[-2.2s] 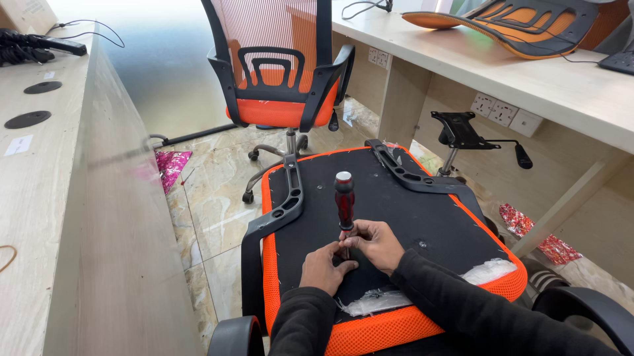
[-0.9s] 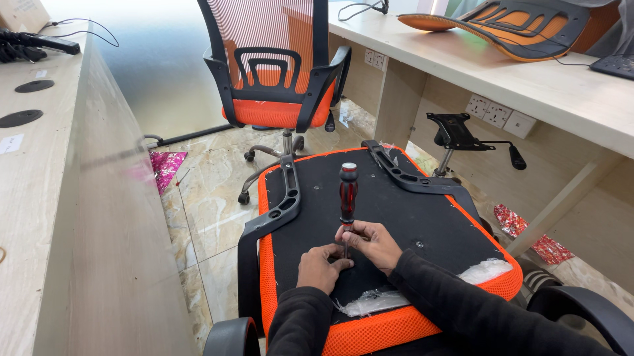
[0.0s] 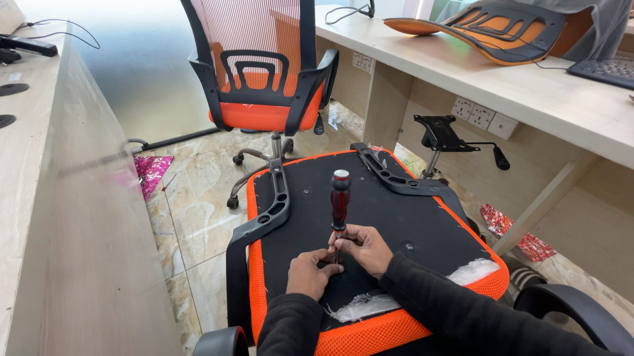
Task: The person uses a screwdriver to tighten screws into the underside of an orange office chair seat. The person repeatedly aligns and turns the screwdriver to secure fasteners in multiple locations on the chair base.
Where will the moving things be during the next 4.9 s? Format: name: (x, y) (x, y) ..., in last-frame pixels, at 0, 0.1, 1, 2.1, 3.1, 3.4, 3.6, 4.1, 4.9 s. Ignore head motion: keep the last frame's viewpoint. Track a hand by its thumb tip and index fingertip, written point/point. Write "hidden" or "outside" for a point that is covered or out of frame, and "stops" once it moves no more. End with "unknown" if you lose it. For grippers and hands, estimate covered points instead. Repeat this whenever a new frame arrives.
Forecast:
red and black screwdriver: (339, 218) (342, 217) (330, 219) (338, 222) (339, 218) (338, 215) (349, 207) (328, 250) (327, 249)
left hand: (341, 267)/(339, 257) (342, 269)/(335, 263) (343, 267)/(337, 263) (343, 269)/(336, 262) (345, 271)/(337, 262) (345, 271)/(336, 264) (345, 260)/(338, 257) (332, 254)/(317, 247) (320, 246)/(314, 248)
right hand: (336, 244)/(332, 243) (334, 247)/(333, 244) (333, 244)/(329, 243) (334, 245)/(334, 240) (335, 243)/(334, 238) (334, 241)/(329, 240) (345, 223)/(340, 226) (342, 251)/(333, 245) (338, 275)/(341, 267)

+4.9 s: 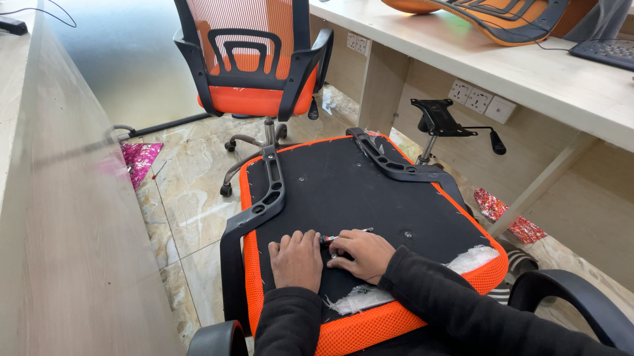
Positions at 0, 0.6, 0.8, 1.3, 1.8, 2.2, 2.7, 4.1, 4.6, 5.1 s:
right hand: (336, 264)/(339, 256) (339, 258)/(329, 265) (336, 260)/(339, 255) (341, 259)/(325, 262) (335, 263)/(338, 253) (336, 258)/(328, 255) (332, 257)/(331, 245) (341, 257)/(329, 265) (334, 259)/(336, 247) (337, 256)/(326, 261)

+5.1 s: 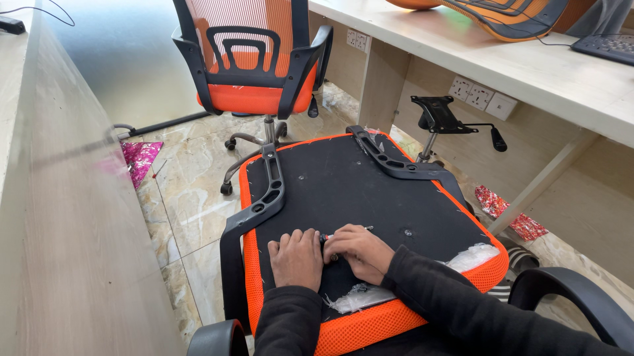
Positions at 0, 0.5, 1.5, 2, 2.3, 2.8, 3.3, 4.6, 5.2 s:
right hand: (337, 255)/(326, 260) (335, 258)/(336, 248) (334, 252)/(327, 248) (336, 250)/(330, 245) (345, 253)/(329, 253) (342, 254)/(329, 256) (336, 259)/(329, 258) (336, 261)/(331, 248) (341, 250)/(331, 249)

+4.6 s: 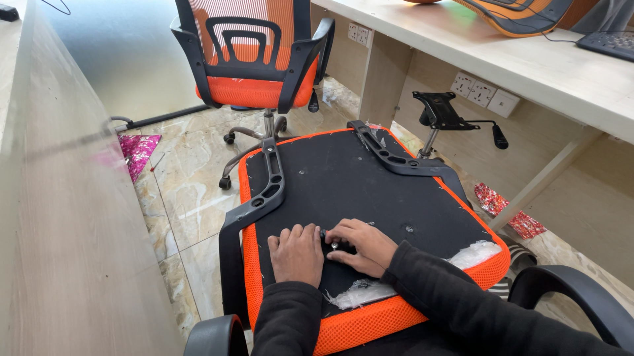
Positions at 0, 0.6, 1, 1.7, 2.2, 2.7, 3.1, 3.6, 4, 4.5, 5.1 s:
long metal screw: (335, 246) (335, 252) (332, 231) hidden hidden (326, 247) (321, 247) (317, 242) (318, 243) (319, 244) (293, 241)
left hand: (318, 229)/(311, 230) (317, 230)/(311, 235) (316, 229)/(311, 227) (332, 242)/(325, 224) (334, 243)/(327, 223) (324, 243)/(327, 230) (318, 246)/(319, 213) (317, 239)/(318, 208) (321, 238)/(299, 200) (324, 240)/(319, 203) (303, 239)/(311, 236)
right hand: (336, 257)/(332, 244) (341, 246)/(331, 245) (337, 228)/(332, 224) (328, 232)/(331, 228) (325, 237)/(329, 234) (324, 237)/(324, 237) (326, 245)/(318, 224) (323, 239)/(315, 218) (324, 247)/(312, 216) (327, 238)/(316, 229) (334, 224)/(326, 222)

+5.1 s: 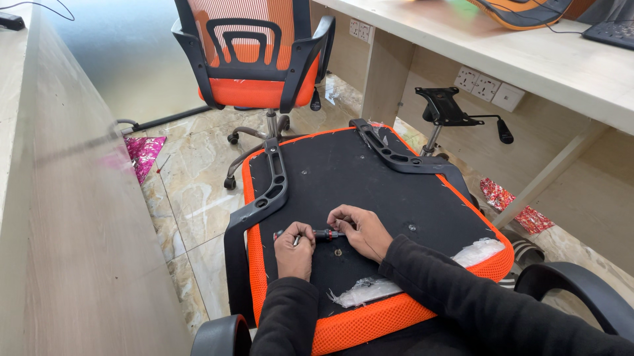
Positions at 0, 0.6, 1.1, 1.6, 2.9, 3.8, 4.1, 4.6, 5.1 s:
short metal screw: (337, 224) (335, 232) (338, 249) hidden (338, 250) (338, 249) (338, 248) (338, 249) hidden
left hand: (307, 238)/(314, 235) (329, 238)/(311, 225) (317, 237)/(307, 226) stops
right hand: (336, 223)/(329, 222) (340, 229)/(331, 226) (338, 252)/(335, 246) (331, 257)/(335, 244) (334, 254)/(337, 250) (333, 258)/(334, 245) (331, 256)/(348, 249) (335, 257)/(337, 244) (334, 254)/(336, 250)

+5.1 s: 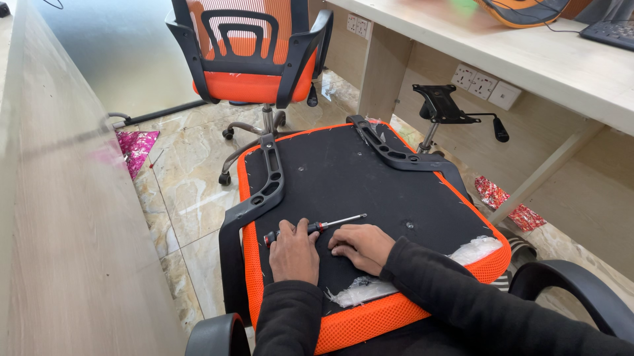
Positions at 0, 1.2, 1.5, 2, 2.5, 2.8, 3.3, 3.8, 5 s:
red and black screwdriver: (317, 226) (320, 225) (342, 183) (331, 194) (328, 203) (328, 202) (323, 204) (328, 204) (327, 208)
left hand: (316, 234)/(304, 222) (314, 228)/(301, 226) (309, 224)/(305, 231) (314, 239)/(314, 231) (336, 243)/(336, 239) stops
right hand: (331, 252)/(333, 248) (348, 229)/(339, 226) (338, 207)/(336, 212) (330, 217)/(327, 223) (325, 230)/(328, 224) (331, 226)/(329, 222) (331, 229)/(322, 226) (329, 227)/(326, 224) (329, 232)/(327, 228)

